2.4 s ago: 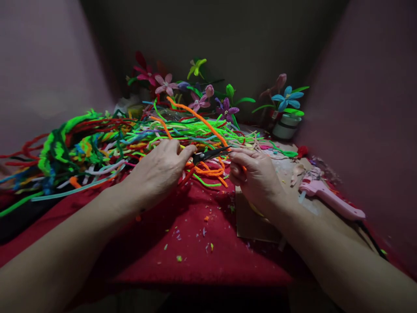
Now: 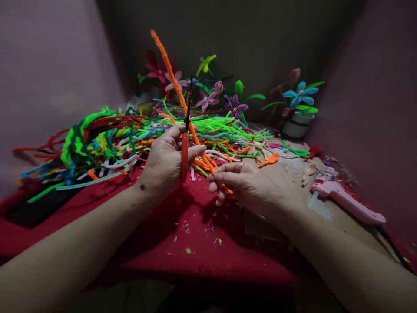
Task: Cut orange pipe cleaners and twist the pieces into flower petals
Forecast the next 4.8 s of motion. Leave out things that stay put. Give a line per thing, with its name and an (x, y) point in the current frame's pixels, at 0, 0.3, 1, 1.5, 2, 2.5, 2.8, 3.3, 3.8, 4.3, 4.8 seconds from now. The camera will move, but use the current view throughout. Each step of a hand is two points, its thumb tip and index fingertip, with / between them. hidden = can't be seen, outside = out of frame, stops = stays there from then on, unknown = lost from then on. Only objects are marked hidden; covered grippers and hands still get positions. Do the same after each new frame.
scissors with red and yellow handles: (186, 133) (196, 135) (207, 154) (207, 155) (202, 146) (204, 152) (203, 152) (204, 155) (206, 196) (202, 191) (202, 191)
orange pipe cleaner: (185, 109) (206, 136) (225, 133) (224, 129) (219, 125) (219, 116) (218, 116) (218, 109) (236, 110) (174, 93) (146, 108)
left hand: (211, 148)/(201, 135) (201, 151)/(202, 139) (196, 161)/(205, 144) (198, 161)/(205, 149) (199, 155)/(200, 147) (200, 160)/(204, 148) (199, 159)/(203, 149) (199, 162)/(204, 152) (194, 193)/(210, 188) (218, 147)/(217, 158) (147, 99)/(152, 105)
right hand: (212, 176)/(214, 182) (223, 160)/(221, 164) (235, 157)/(238, 159) (234, 158)/(237, 158) (235, 159)/(235, 155) (236, 158)/(235, 155) (237, 158)/(235, 157) (239, 156)/(237, 154) (240, 147)/(241, 147) (212, 170)/(211, 177) (221, 163)/(218, 164)

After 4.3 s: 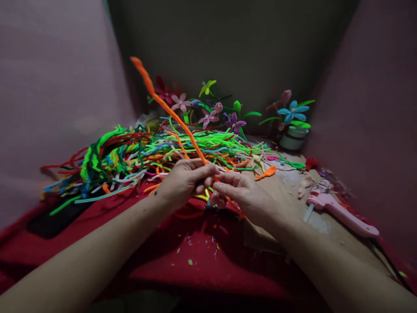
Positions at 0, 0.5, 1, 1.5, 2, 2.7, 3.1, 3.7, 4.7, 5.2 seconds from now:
orange pipe cleaner: (180, 123) (157, 133) (198, 154) (203, 171) (206, 144) (201, 151) (198, 152) (194, 149) (194, 145) (190, 143)
left hand: (218, 165)/(217, 175) (158, 126)/(162, 130) (200, 153)/(205, 153) (203, 153)/(206, 157) (222, 154)/(219, 163) (221, 163)/(223, 170) (221, 162)/(222, 166) (222, 164)/(223, 169) (223, 166)/(222, 170) (224, 168)/(223, 171)
right hand: (212, 186)/(212, 192) (221, 179)/(218, 180) (229, 147)/(224, 152) (215, 154)/(213, 154) (212, 166)/(216, 177) (213, 176)/(210, 185) (221, 176)/(217, 173) (218, 178)/(219, 181) (223, 174)/(222, 179) (219, 180)/(221, 182)

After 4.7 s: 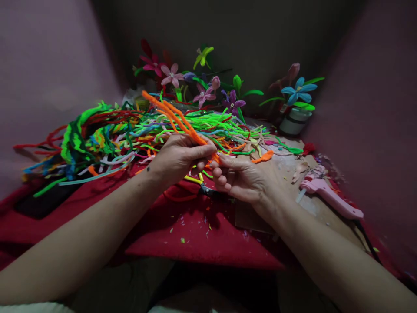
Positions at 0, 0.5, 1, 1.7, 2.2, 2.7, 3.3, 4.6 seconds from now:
orange pipe cleaner: (184, 124) (179, 122) (186, 126) (198, 127) (197, 132) (196, 133) (226, 152) (214, 148)
left hand: (216, 150)/(215, 154) (217, 151)/(215, 155) (217, 149)/(214, 159) (217, 145)/(207, 157) (215, 146)/(206, 157) (210, 148)/(204, 160) (209, 166)/(205, 170) (214, 157)/(206, 167)
right hand: (216, 158)/(214, 163) (211, 165)/(213, 167) (212, 161)/(214, 173) (205, 159)/(210, 169) (206, 161)/(208, 168) (206, 157)/(207, 162) (212, 173)/(217, 180) (211, 168)/(210, 178)

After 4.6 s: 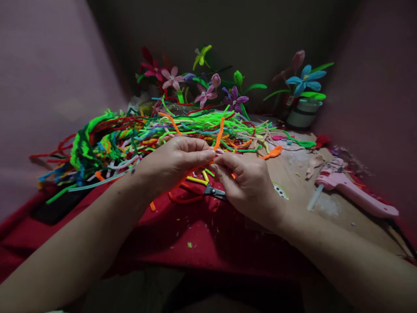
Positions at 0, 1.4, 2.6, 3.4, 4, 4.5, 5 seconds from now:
orange pipe cleaner: (218, 143) (215, 162) (217, 167) (223, 161) (230, 153) stops
right hand: (215, 166)/(214, 177) (213, 157)/(216, 178) (210, 168)/(212, 178) (215, 155)/(219, 160) (230, 144)/(236, 144) (236, 140)/(241, 137) (234, 143)/(239, 141)

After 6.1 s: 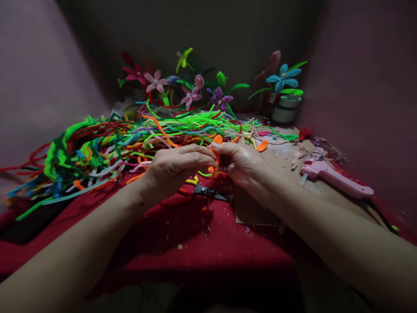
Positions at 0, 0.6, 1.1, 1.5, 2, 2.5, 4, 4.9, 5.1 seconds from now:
left hand: (207, 166)/(218, 171) (204, 164)/(200, 170) (201, 171)/(203, 173) (209, 179)/(216, 178) (209, 171)/(210, 173) (206, 157)/(204, 150) (213, 162)/(210, 163) (209, 158)/(207, 160) (209, 156)/(206, 158)
right hand: (212, 148)/(213, 149) (209, 159)/(217, 165) (209, 165)/(212, 174) (209, 164)/(212, 171) (207, 162)/(214, 166) (208, 148)/(207, 147) (206, 149)/(213, 154) (207, 145)/(212, 152) (204, 145)/(208, 152)

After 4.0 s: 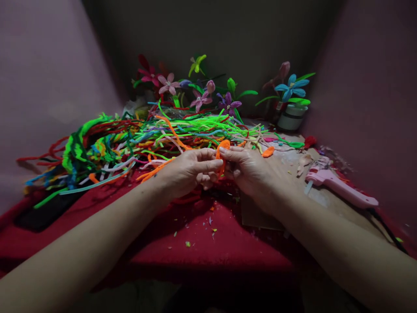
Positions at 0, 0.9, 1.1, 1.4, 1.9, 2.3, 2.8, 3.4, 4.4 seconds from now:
orange pipe cleaner: (222, 154) (221, 153) (220, 152) (217, 145) (213, 144) (217, 145) (218, 148) (215, 149) (217, 163)
left hand: (225, 163)/(221, 165) (221, 159)/(219, 161) (221, 158)/(218, 159) (215, 153)/(212, 157) (208, 155)/(207, 153) (211, 159)/(212, 158) (216, 159)/(216, 160) (213, 159)/(213, 154) (213, 168)/(211, 170)
right hand: (219, 151)/(225, 155) (220, 147)/(224, 153) (218, 147)/(220, 154) (208, 163)/(208, 164) (212, 159)/(212, 163) (217, 150)/(217, 153) (212, 155)/(213, 157) (215, 152)/(216, 156) (216, 148)/(223, 157)

